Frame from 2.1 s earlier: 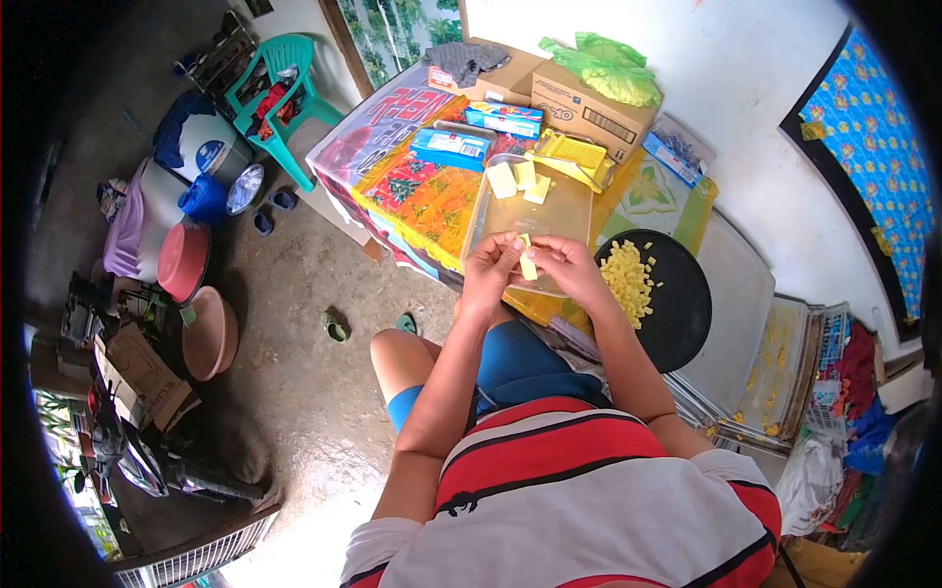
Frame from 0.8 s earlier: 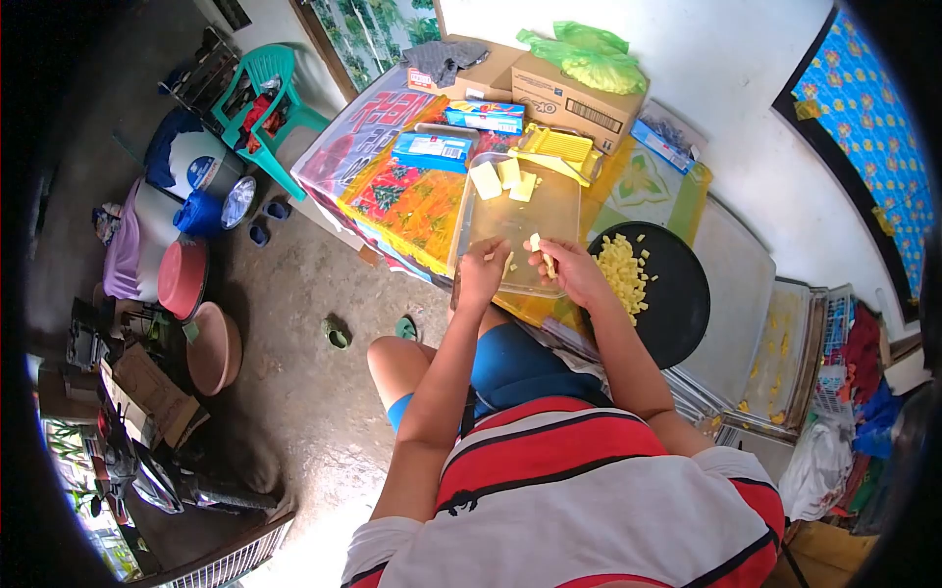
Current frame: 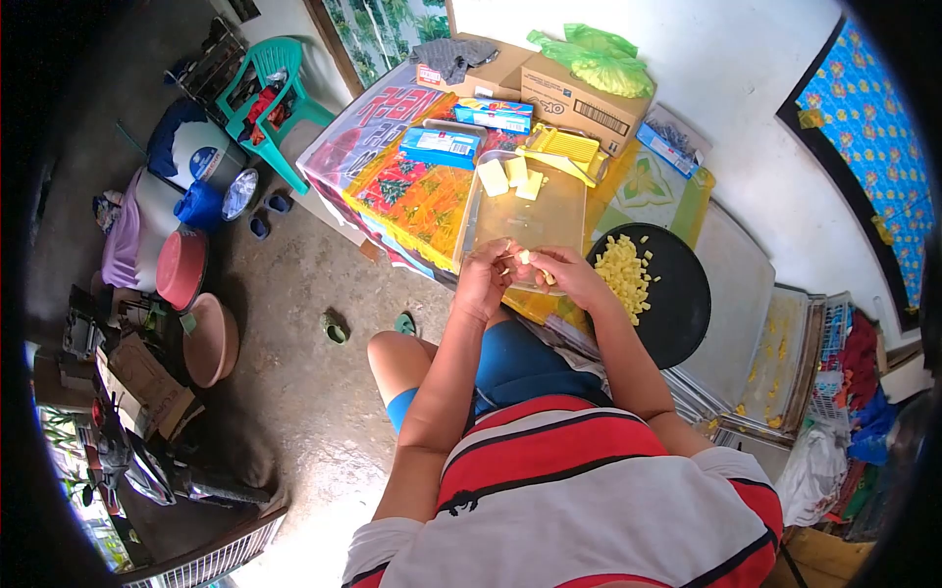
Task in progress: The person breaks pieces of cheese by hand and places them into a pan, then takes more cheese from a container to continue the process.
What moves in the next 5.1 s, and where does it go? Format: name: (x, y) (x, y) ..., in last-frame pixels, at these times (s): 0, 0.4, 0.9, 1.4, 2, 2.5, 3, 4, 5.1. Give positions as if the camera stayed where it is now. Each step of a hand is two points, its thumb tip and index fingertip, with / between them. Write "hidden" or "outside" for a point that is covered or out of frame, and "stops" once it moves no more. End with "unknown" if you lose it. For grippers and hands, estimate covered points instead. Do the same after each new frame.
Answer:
pale yellow cheese strip: (531, 260) (527, 254) (526, 255) (534, 248) (625, 244) (632, 244) (553, 231) (522, 252) (522, 260)
left hand: (503, 241)/(513, 244) (489, 244)/(503, 241) (514, 249)/(520, 261) (508, 251)/(522, 251) (614, 224)/(626, 236) (611, 225)/(615, 235) (549, 245)/(553, 239) (510, 252)/(515, 255) (512, 254)/(517, 260)
right hand: (531, 256)/(523, 263) (530, 261)/(525, 254) (526, 265)/(528, 250) (542, 254)/(534, 245) (641, 243)/(642, 235) (637, 242)/(631, 226) (560, 241)/(556, 225) (533, 248)/(529, 233) (529, 253)/(522, 241)

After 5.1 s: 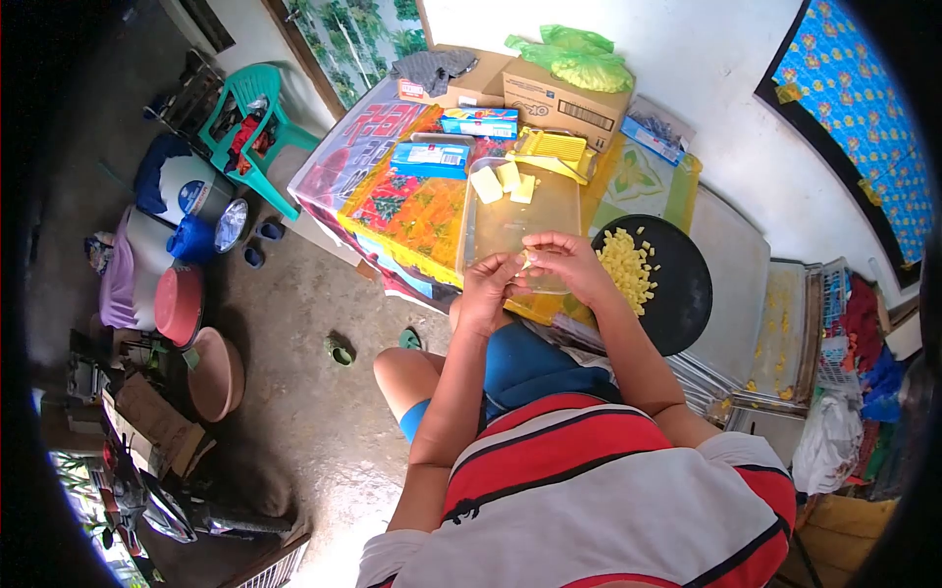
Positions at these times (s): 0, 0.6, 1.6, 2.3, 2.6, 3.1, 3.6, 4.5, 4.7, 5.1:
pale yellow cheese strip: (527, 262) (524, 264) (534, 258) (520, 261) (527, 260) (518, 260) (517, 259) (586, 234) (642, 239) hidden
left hand: (517, 258)/(522, 263) (513, 258)/(520, 265) (527, 268)/(527, 261) (508, 261)/(514, 254) (517, 258)/(520, 256) (502, 261)/(510, 259) (498, 261)/(508, 260) (484, 264)/(490, 261) (491, 269)/(497, 266) (506, 272)/(505, 264)
right hand: (533, 254)/(525, 244) (592, 234)/(588, 224) (541, 262)/(533, 251) (649, 247)/(650, 237) (563, 253)/(557, 239) (525, 261)/(519, 251) (527, 260)/(521, 251) (591, 235)/(587, 227) (645, 237)/(643, 231) (642, 227)/(642, 221)

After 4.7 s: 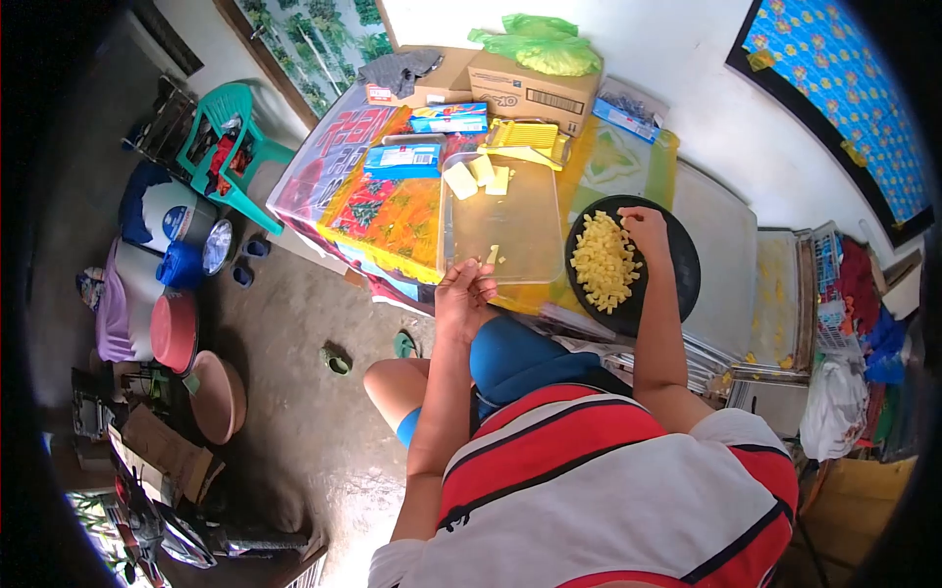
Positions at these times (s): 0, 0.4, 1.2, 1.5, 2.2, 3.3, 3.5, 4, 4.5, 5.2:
small yellow cheese piece: (502, 260) (502, 260) (501, 262) (490, 252) (461, 277) hidden hidden hidden (474, 208) (435, 183)
left hand: (469, 264)/(475, 261) (485, 266)/(482, 258) (452, 271)/(463, 265) (436, 268)/(459, 262) (427, 264)/(457, 252) (467, 258)/(485, 253) (472, 259)/(489, 255) (476, 258)/(487, 257) (457, 217)/(466, 215) (434, 197)/(438, 183)
right hand: (625, 217)/(623, 211) (621, 207)/(620, 201) (506, 264)/(506, 259) (496, 262)/(497, 256) (475, 280)/(472, 271) (487, 262)/(486, 253) (488, 258)/(489, 248) (491, 257)/(489, 246) (488, 211)/(480, 202) (460, 189)/(448, 178)

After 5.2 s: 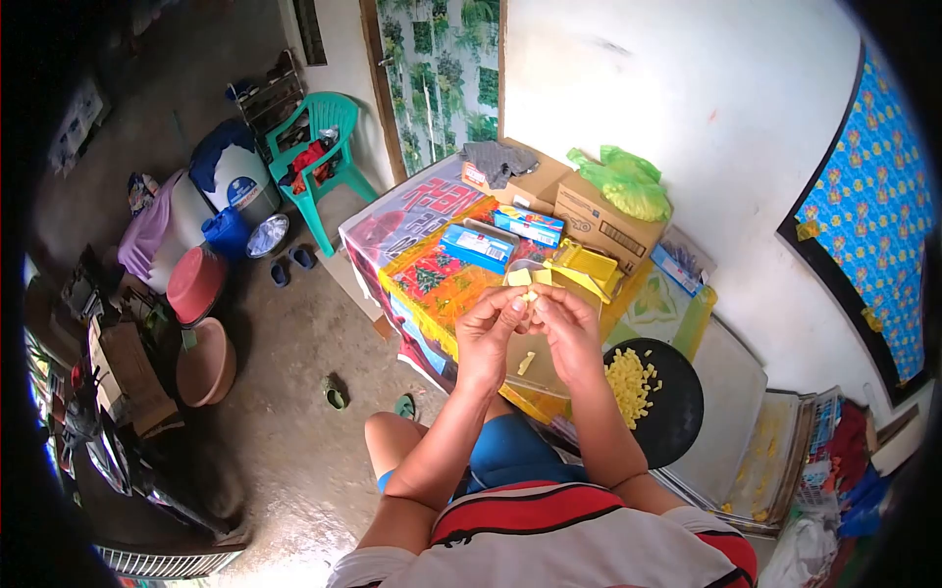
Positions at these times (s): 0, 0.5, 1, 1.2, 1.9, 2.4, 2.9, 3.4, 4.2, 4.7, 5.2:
small yellow cheese piece: (530, 295) (523, 300) (536, 305) (542, 307) (556, 306) (553, 312) (551, 315) (548, 317) (550, 326) (550, 340) (551, 338)
left hand: (518, 302)/(524, 291) (511, 308)/(514, 300) (526, 309)/(531, 306) (533, 309)/(539, 307) (540, 313)/(547, 302) (543, 320)/(544, 316) (544, 323)/(547, 310) (540, 325)/(542, 310) (543, 334)/(551, 334) (541, 344)/(546, 344) (541, 345)/(544, 340)
right hand: (540, 303)/(532, 290) (533, 308)/(530, 297) (543, 314)/(541, 298) (547, 319)/(544, 300) (565, 317)/(561, 298) (558, 326)/(557, 306) (554, 330)/(555, 309) (555, 327)/(550, 310) (556, 332)/(551, 320) (554, 348)/(547, 333) (551, 349)/(551, 335)

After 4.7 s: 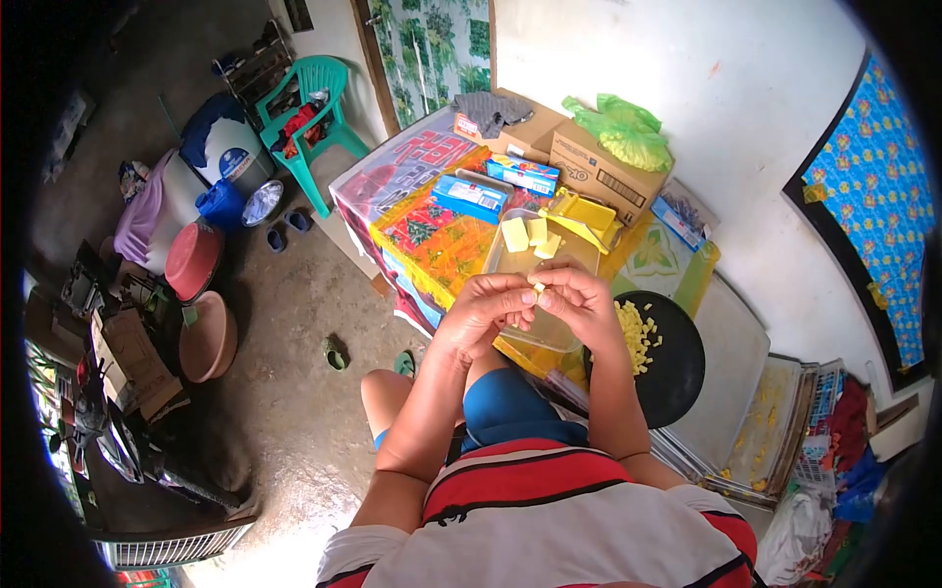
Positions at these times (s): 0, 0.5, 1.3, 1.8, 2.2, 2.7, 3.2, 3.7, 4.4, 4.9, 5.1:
small yellow cheese piece: (539, 288) (539, 286) (537, 292) (533, 313) (534, 299) (540, 293) (536, 288) (540, 285) (538, 288) (531, 287) (530, 288)
left hand: (528, 292)/(535, 292) (528, 293)/(533, 288) (525, 301)/(532, 301) (526, 317)/(529, 316) (517, 299)/(529, 306) (527, 298)/(535, 304) (521, 288)/(530, 300) (525, 284)/(536, 294) (539, 300)/(541, 287) (522, 293)/(529, 288) (525, 293)/(530, 293)
right hand: (543, 297)/(535, 280) (540, 298)/(540, 282) (541, 304)/(539, 287) (539, 323)/(536, 305) (538, 308)/(531, 294) (543, 303)/(538, 287) (539, 297)/(535, 282) (542, 291)/(541, 277) (548, 289)/(546, 293) (539, 298)/(536, 283) (540, 296)/(539, 282)

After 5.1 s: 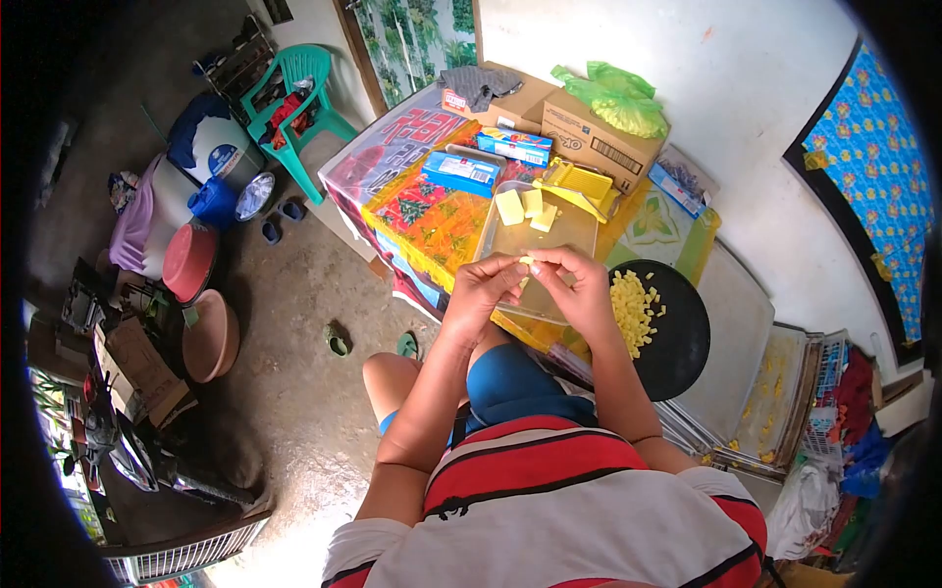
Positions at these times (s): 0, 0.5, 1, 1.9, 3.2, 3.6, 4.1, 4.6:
small yellow cheese piece: (525, 260) (525, 268) (529, 271) (566, 266) (568, 279) (648, 272) hidden hidden
left hand: (520, 266)/(527, 265) (521, 265)/(523, 277) (513, 266)/(522, 281) (531, 278)/(543, 283) (522, 288)/(532, 289) (519, 291)/(527, 291) (518, 291)/(526, 293) (486, 288)/(489, 282)
right hand: (536, 269)/(535, 254) (532, 275)/(532, 261) (533, 281)/(531, 265) (568, 278)/(564, 259) (567, 282)/(564, 274) (648, 272)/(651, 269) (659, 261)/(660, 255) (536, 294)/(531, 276)

